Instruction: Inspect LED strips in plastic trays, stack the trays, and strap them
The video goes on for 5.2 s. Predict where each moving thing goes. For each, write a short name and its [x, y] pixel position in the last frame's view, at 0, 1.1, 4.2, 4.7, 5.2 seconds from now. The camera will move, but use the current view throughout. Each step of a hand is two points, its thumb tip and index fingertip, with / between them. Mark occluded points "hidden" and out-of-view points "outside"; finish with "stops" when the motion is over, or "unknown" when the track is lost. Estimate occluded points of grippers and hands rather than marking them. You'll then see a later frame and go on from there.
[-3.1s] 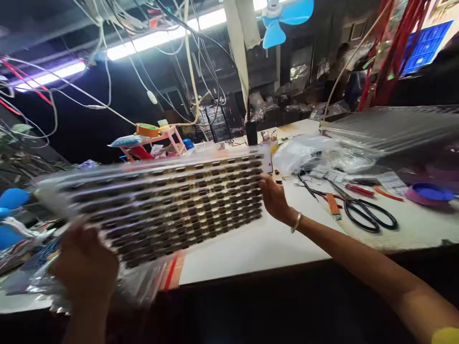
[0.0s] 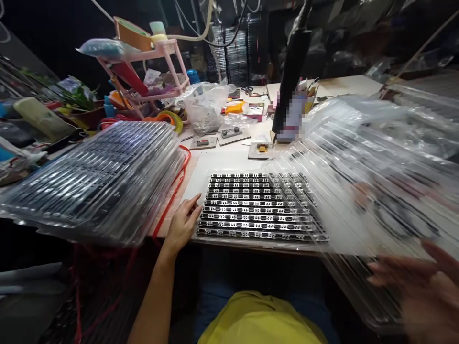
clear plastic tray of black LED strips: [260, 206] [251, 207] [258, 209] [250, 205] [260, 223]
clear ribbed plastic tray lid: [369, 196] outside [260, 206] [251, 204] [261, 222]
left hand: [201, 206]/[201, 194] [205, 206]/[202, 193] [198, 198]/[200, 187] [206, 212]/[205, 191] [196, 241]/[203, 217]
right hand: [436, 273]/[428, 244] outside [316, 192]/[321, 181] [310, 198]/[298, 182] [334, 221]/[316, 202]

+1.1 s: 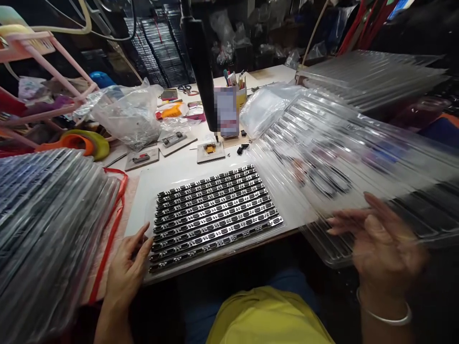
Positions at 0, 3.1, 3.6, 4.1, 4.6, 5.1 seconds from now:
clear plastic tray of black LED strips: [212, 216] [212, 219] [208, 216] [218, 234] [219, 248] [194, 159]
clear ribbed plastic tray lid: [351, 167] [213, 216] [208, 215] [218, 232] [219, 246] hidden
left hand: [152, 239]/[149, 223] [137, 235]/[142, 218] [159, 243]/[151, 220] [149, 286]/[150, 255] [129, 280]/[140, 253] [117, 161]/[130, 166]
right hand: [369, 218]/[363, 195] [259, 185]/[264, 170] [260, 188]/[248, 176] [281, 205]/[263, 192] [291, 226]/[276, 213] [252, 121]/[248, 130]

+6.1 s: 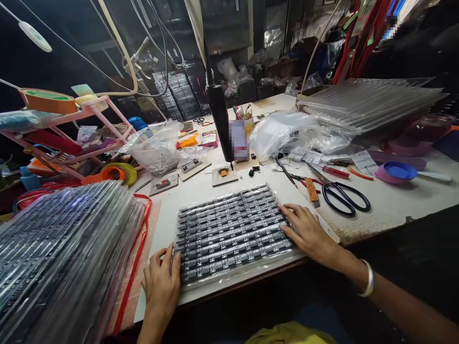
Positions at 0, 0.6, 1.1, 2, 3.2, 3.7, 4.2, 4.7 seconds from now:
clear plastic tray of black LED strips: [231, 233] [230, 239] [236, 233] [240, 233] [237, 238] [236, 239] [230, 239] [233, 236]
clear ribbed plastic tray: [231, 231] [229, 235] [55, 241] [27, 247] stops
left hand: [175, 258]/[172, 248] [164, 262]/[165, 247] [85, 286]/[33, 275] [125, 260]/[109, 240] [171, 257]/[169, 243] [178, 261]/[172, 241] [180, 263]/[171, 240] [192, 260]/[181, 239]
right hand: [283, 223]/[279, 206] [284, 226]/[276, 209] [295, 216]/[287, 207] [291, 225]/[285, 216] [295, 220]/[291, 212] [288, 225]/[283, 211] [291, 218]/[287, 211] [291, 220]/[283, 212]

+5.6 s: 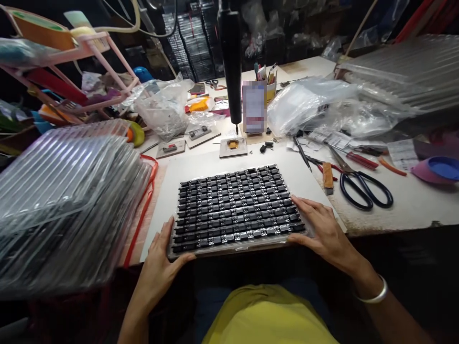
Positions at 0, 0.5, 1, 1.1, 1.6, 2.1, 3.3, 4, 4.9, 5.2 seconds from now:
orange utility knife: [328, 177] [328, 177] [328, 177] [328, 177] [328, 177] [328, 177] [328, 177] [323, 169] [245, 150] [244, 149]
left hand: [192, 247]/[172, 215] [193, 250]/[175, 217] [194, 246]/[173, 216] [195, 247]/[173, 217] [195, 251]/[172, 219] [177, 209]/[173, 192] [175, 195]/[176, 186] [241, 189]/[239, 179] [252, 194]/[246, 177] [252, 195]/[245, 176]
right hand: [289, 233]/[293, 196] [285, 237]/[291, 199] [289, 235]/[293, 201] [289, 235]/[293, 201] [288, 236]/[289, 204] [292, 217]/[288, 194] [287, 184]/[283, 177] [324, 170]/[332, 173] [240, 154]/[239, 138] [240, 156]/[239, 141]

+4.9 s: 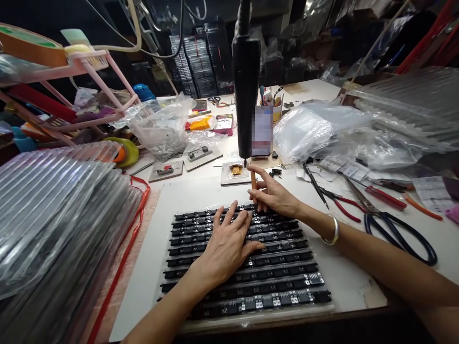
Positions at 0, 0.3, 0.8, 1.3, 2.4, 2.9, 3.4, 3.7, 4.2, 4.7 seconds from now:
orange utility knife: [254, 183] [253, 183] [268, 172] [278, 193] [272, 199] [278, 196] [287, 190] [297, 185] [306, 174] [297, 179]
left hand: [264, 244]/[254, 215] [264, 243]/[253, 215] [265, 244]/[254, 214] [264, 249]/[256, 221] [292, 266]/[281, 229] [290, 264]/[281, 229] [277, 250]/[266, 219] [256, 238]/[246, 208] [193, 226]/[183, 206] [161, 230]/[164, 215]
right hand: [249, 191]/[247, 169] [248, 193]/[246, 173] [262, 178]/[263, 152] [276, 201]/[274, 170] [273, 209]/[265, 180] [277, 205]/[273, 176] [285, 195]/[284, 169] [294, 188]/[295, 163] [301, 176]/[306, 154] [291, 183]/[294, 163]

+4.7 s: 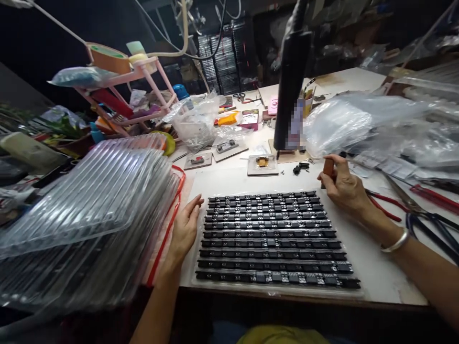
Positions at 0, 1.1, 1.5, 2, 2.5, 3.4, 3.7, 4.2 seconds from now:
orange utility knife: [328, 171] [376, 217] [379, 217] [379, 218] [380, 218] [390, 220] stops
left hand: [199, 206]/[200, 195] [214, 220]/[212, 204] [196, 253]/[194, 228] [220, 286]/[203, 242] [223, 281]/[203, 242] [282, 283]/[271, 245] [287, 282]/[277, 246] [298, 281]/[293, 249]
right hand: [320, 175]/[325, 155] [360, 216]/[392, 195] [359, 218]/[401, 194] [359, 218]/[393, 194] [364, 216]/[394, 194] [377, 219]/[402, 196] stops

